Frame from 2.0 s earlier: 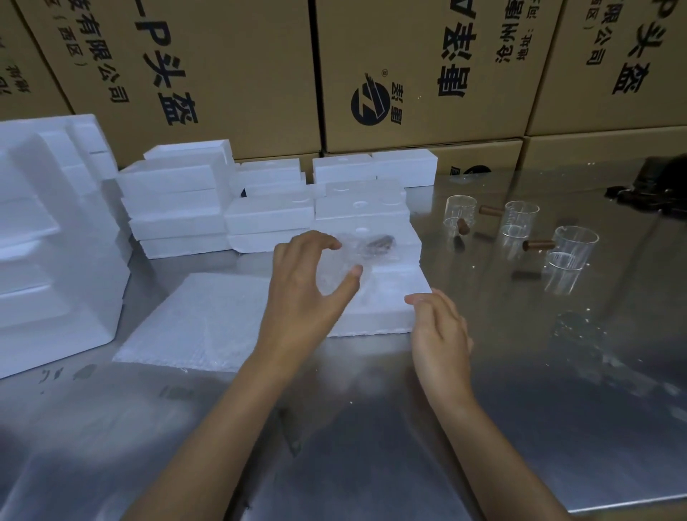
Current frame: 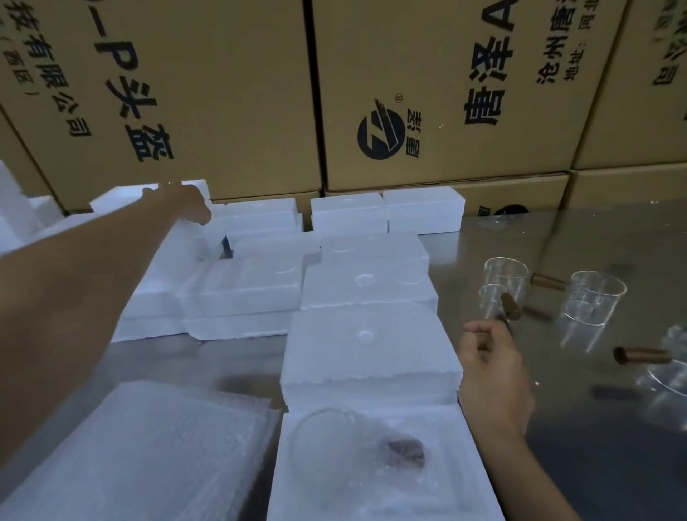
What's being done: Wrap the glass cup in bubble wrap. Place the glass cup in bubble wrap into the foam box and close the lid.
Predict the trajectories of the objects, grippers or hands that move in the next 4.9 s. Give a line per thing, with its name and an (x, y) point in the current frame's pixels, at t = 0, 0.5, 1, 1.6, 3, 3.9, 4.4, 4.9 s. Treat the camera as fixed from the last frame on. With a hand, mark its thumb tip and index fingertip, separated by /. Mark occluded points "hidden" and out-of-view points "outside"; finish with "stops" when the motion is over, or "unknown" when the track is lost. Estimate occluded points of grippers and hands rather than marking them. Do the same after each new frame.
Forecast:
white foam box base: (384, 475) (384, 475) (384, 475) (384, 475) (384, 475) outside outside outside
white foam box lid: hidden (206, 155) (291, 237) outside outside (388, 478) (383, 482) (391, 422)
right hand: (476, 338)/(468, 329) (476, 337)/(465, 331) (489, 315)/(475, 297) (471, 416)/(503, 395) (452, 480)/(476, 409) (414, 480)/(465, 402) (494, 442)/(492, 390) (484, 344)/(467, 333)

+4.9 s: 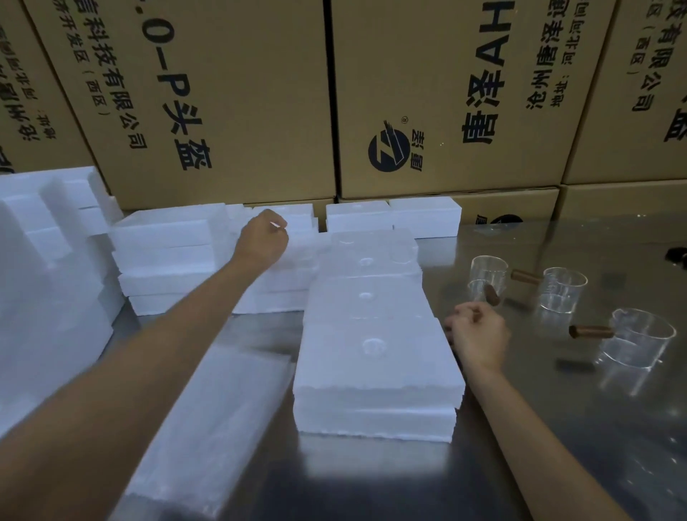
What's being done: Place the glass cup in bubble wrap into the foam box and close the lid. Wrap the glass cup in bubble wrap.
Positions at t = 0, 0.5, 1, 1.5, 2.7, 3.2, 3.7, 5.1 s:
white foam box base: (288, 216) (288, 216) (307, 222) (328, 201) (392, 459) (394, 426) (343, 478) (343, 478)
glass cup with wooden handle: (638, 337) (638, 337) (638, 337) (638, 337) (638, 337) (637, 337) (607, 325) (266, 368)
bubble wrap sheet: (215, 424) (215, 424) (215, 424) (215, 424) (215, 424) (215, 424) (209, 409) (281, 343)
left hand: (273, 232)/(287, 227) (301, 245)/(272, 242) (295, 224)/(291, 218) (296, 237)/(274, 199) (353, 438)/(348, 401) (361, 398)/(363, 361) (237, 389)/(236, 381) (224, 327)/(248, 325)
right hand: (463, 320)/(450, 311) (453, 291)/(442, 288) (454, 290)/(442, 286) (456, 299)/(446, 303) (487, 365)/(478, 362) (574, 313)/(559, 315) (553, 325)/(551, 323) (305, 355)/(273, 377)

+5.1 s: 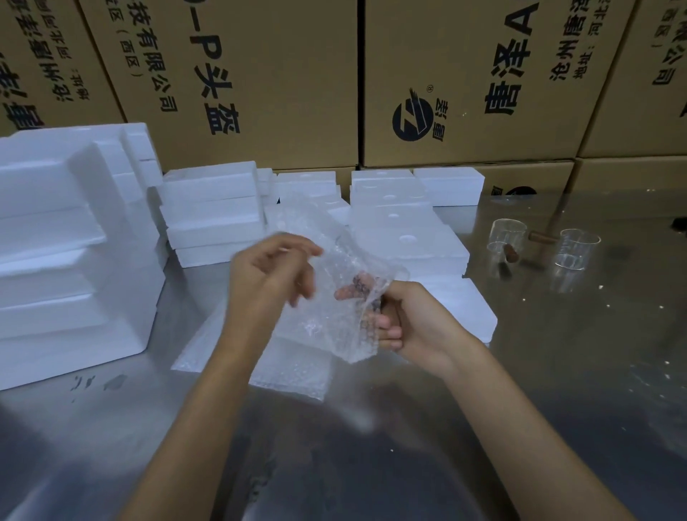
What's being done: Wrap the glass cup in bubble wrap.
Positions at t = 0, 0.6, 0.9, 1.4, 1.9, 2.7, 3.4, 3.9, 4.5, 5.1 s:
white foam box base: (456, 306) (456, 306) (456, 306) (456, 306) (456, 306) (456, 306) (456, 306) (430, 317) (427, 320) (399, 331)
glass cup with wooden handle: (327, 295) (357, 300) (327, 298) (295, 274) (373, 303) (355, 352) (366, 355) (371, 314) (406, 295) (387, 299)
bubble wrap sheet: (327, 285) (375, 289) (332, 285) (321, 253) (396, 275) (355, 341) (365, 359) (379, 310) (414, 292) (392, 299)
left hand: (300, 254)/(321, 252) (349, 244)/(376, 256) (320, 241)/(346, 250) (281, 230)/(314, 229) (376, 319)/(374, 282) (365, 345)/(365, 314) (379, 333)/(372, 345) (381, 317)/(356, 309) (406, 300)/(407, 266) (313, 186)/(297, 162)
right hand: (362, 284)/(337, 300) (353, 284)/(326, 297) (356, 278)/(326, 336) (391, 291)/(376, 288) (390, 285)/(396, 291) (383, 336)/(375, 352) (392, 332)/(375, 353) (451, 309)/(471, 287) (451, 305)/(468, 285) (508, 268)/(496, 264)

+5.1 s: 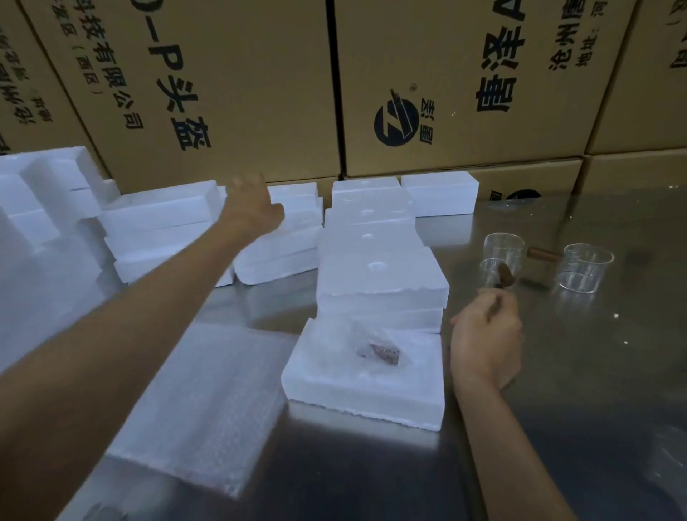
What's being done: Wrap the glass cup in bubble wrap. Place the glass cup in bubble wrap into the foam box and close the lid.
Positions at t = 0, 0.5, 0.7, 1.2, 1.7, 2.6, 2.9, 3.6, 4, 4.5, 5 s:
white foam box lid: (222, 197) (222, 197) (229, 190) (236, 185) (287, 146) (343, 310) (353, 344) (361, 361) stops
left hand: (274, 206)/(256, 180) (254, 215)/(242, 186) (247, 210)/(240, 200) (243, 206)/(250, 193) (272, 150)/(271, 142) (249, 299)/(270, 259) (292, 311)/(300, 287) (298, 331)/(295, 339) (293, 328)/(298, 310) (296, 331)/(299, 309) (303, 332)/(299, 308)
right hand: (497, 302)/(485, 294) (481, 301)/(469, 287) (481, 303)/(468, 288) (481, 300)/(467, 288) (492, 293)/(477, 280) (448, 302)/(465, 295) (436, 325)/(446, 316) (434, 334)/(435, 315) stops

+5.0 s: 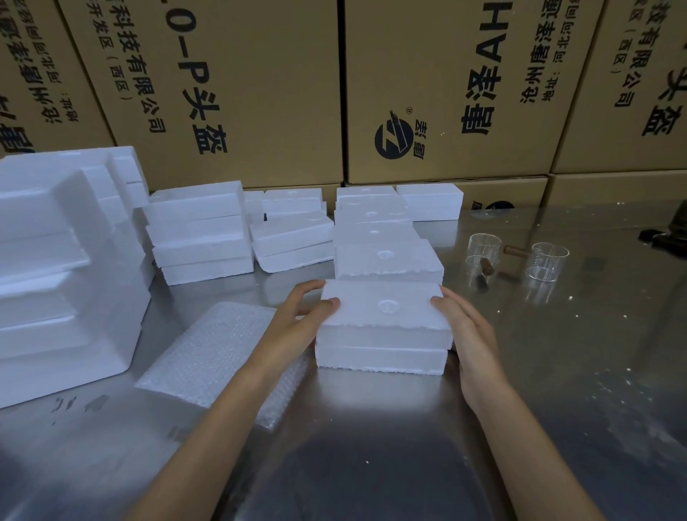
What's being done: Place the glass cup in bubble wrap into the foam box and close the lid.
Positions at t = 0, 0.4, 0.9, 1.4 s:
white foam box base: (382, 359) (384, 359) (390, 345) (387, 344)
white foam box lid: (384, 312) (385, 313) (391, 298) (388, 300)
left hand: (337, 297)/(331, 280) (343, 302)/(328, 282) (368, 319)/(332, 270) (362, 323)/(343, 278)
right hand: (434, 301)/(434, 286) (433, 297)/(437, 288) (422, 318)/(424, 279) (421, 320)/(428, 282)

